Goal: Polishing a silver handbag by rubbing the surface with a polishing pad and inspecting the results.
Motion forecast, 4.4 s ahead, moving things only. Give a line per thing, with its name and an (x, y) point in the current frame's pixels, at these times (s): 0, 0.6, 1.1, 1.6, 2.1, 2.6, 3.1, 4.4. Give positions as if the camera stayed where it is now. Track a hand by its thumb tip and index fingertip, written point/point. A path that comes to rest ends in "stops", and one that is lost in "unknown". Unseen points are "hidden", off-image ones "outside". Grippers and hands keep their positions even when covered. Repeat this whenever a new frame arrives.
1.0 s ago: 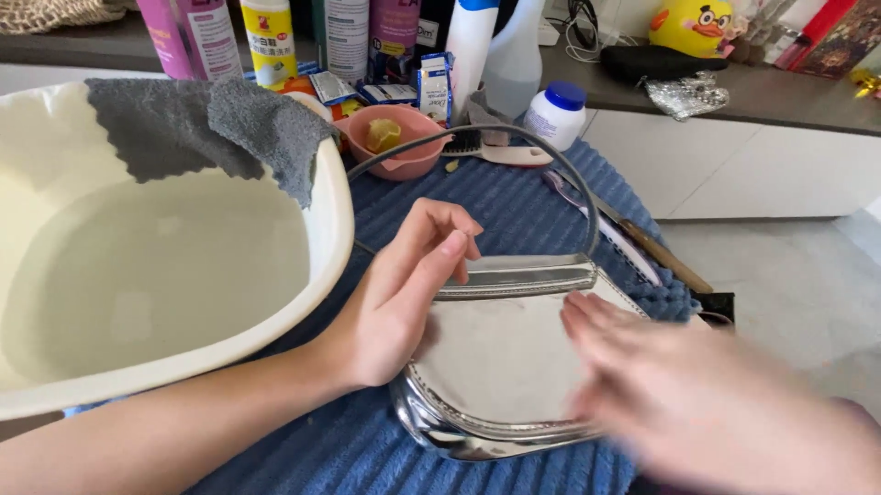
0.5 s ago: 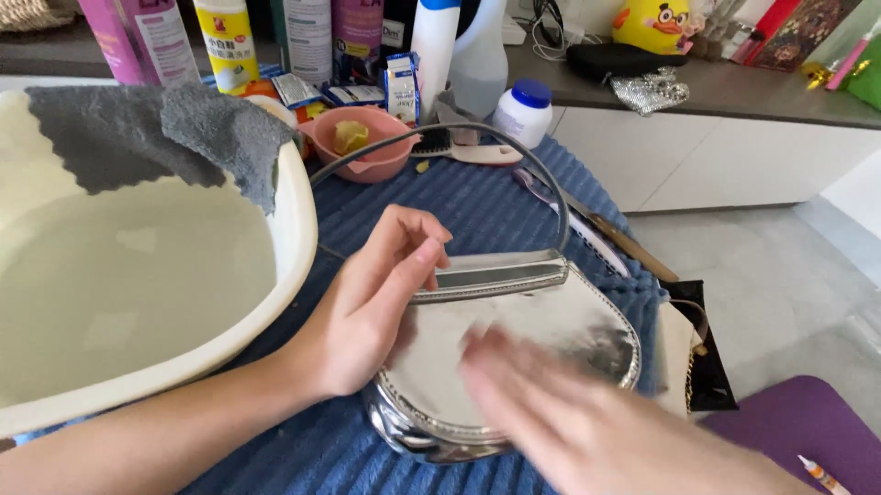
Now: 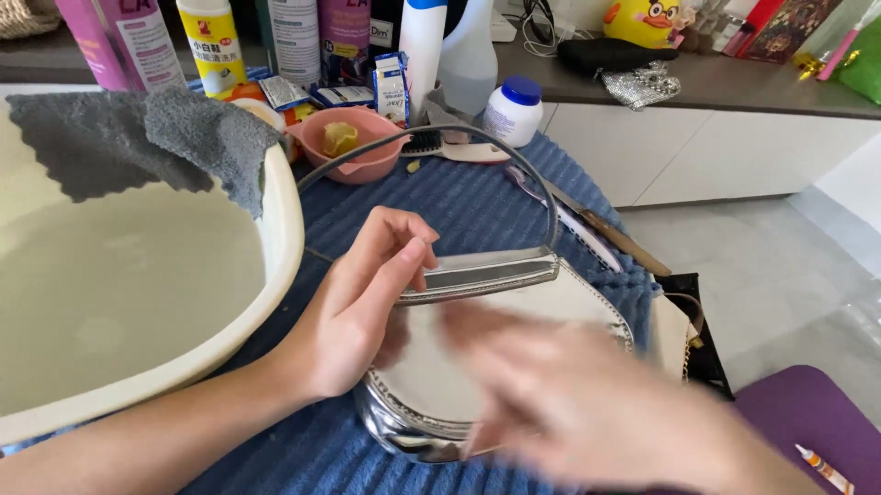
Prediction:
left hand: (413, 242)/(429, 252) (417, 245)/(432, 250) (415, 250)/(431, 251) (394, 245)/(409, 233) (376, 247)/(402, 230) (391, 248)/(413, 237) (403, 237)/(424, 231) (386, 229)/(403, 205)
right hand: (479, 439)/(452, 329) (534, 411)/(537, 315) (541, 481)/(499, 390) (473, 470)/(391, 375) (445, 476)/(388, 360) outside/(392, 480) (526, 402)/(454, 353) (394, 366)/(350, 314)

